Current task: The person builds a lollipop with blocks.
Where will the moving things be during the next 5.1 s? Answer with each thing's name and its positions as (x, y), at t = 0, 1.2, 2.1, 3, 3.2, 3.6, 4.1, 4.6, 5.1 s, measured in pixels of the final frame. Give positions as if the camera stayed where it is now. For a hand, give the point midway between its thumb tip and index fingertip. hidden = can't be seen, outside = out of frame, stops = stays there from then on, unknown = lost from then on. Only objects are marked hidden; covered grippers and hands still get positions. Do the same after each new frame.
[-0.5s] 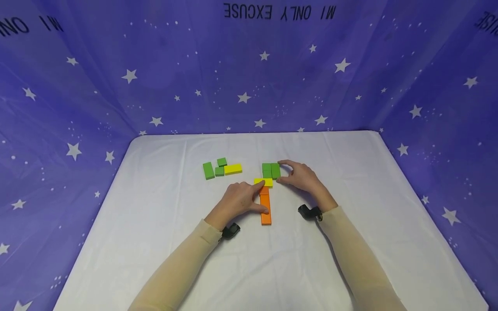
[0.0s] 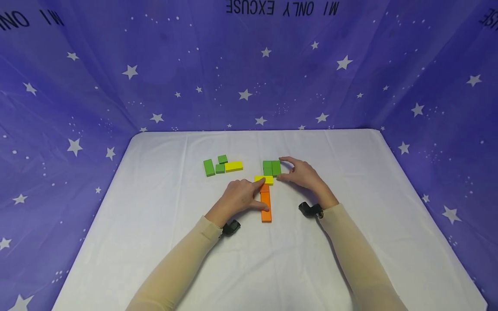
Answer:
left hand: (266, 197) (266, 197) (266, 197) (254, 178) (242, 169) (221, 166) (216, 167) (216, 170) (219, 165)
right hand: (277, 169) (268, 178) (266, 185) stops

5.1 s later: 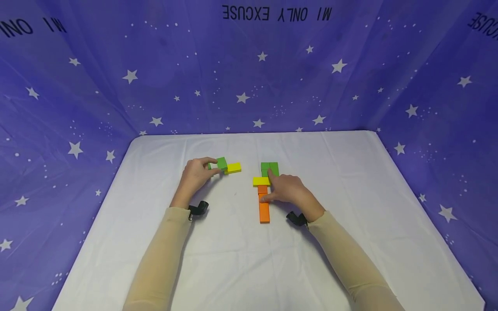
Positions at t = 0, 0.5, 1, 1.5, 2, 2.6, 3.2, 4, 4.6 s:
small green square block: (222, 163) (234, 165) (245, 166) (253, 169) (256, 172) stops
left hand: (217, 167) (230, 168) (241, 167) (249, 171) (252, 173) (252, 174) (252, 173) (249, 167) (220, 157)

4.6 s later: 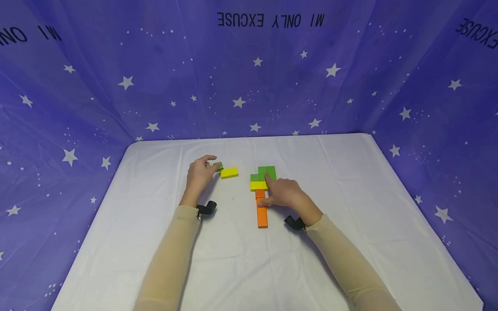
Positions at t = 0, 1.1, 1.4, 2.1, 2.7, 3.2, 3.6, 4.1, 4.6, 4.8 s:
small green square block: (219, 166) (218, 166) (219, 166) (224, 160) (244, 163) (250, 167) (252, 168) stops
left hand: (217, 161) (214, 166) (214, 166) (219, 160) (239, 163) (246, 167) (248, 168) stops

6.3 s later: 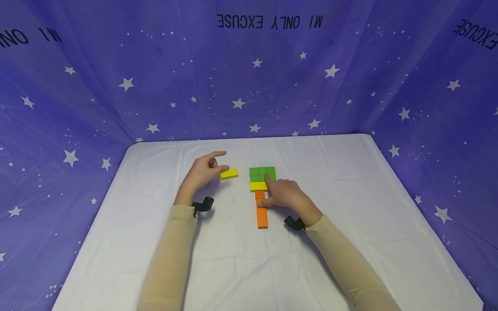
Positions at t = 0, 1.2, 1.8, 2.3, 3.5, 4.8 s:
green rectangular block: (204, 175) (204, 175) (204, 174) (212, 165) (246, 176) (246, 175)
left hand: (226, 160) (199, 173) (199, 176) (208, 168) (243, 178) (242, 176)

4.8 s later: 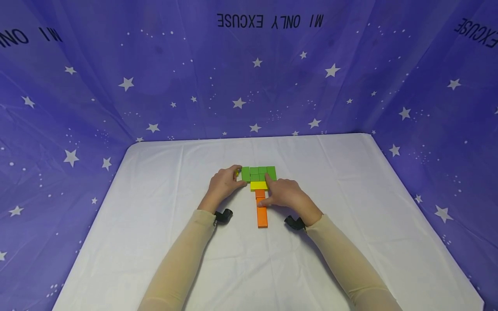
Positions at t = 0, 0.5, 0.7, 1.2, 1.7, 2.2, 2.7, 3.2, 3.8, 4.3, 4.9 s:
yellow rectangular block: (236, 173) (236, 173) (236, 173) (236, 173) (236, 173) (229, 173) (229, 171) (228, 165) (236, 160) (245, 158) (254, 161)
left hand: (242, 175) (243, 176) (243, 176) (230, 169) (217, 171) (219, 174) (219, 173) (218, 166) (226, 161) (236, 160) (245, 162)

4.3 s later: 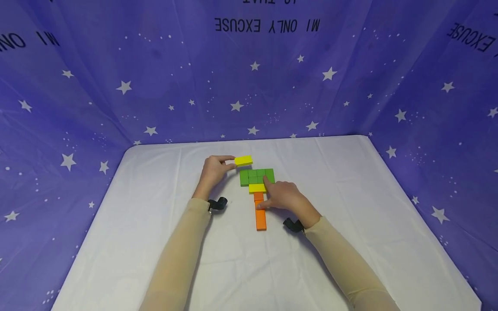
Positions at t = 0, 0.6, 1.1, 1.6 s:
yellow rectangular block: (244, 161) (252, 163) (254, 165) (256, 166)
left hand: (234, 162) (244, 164) stops

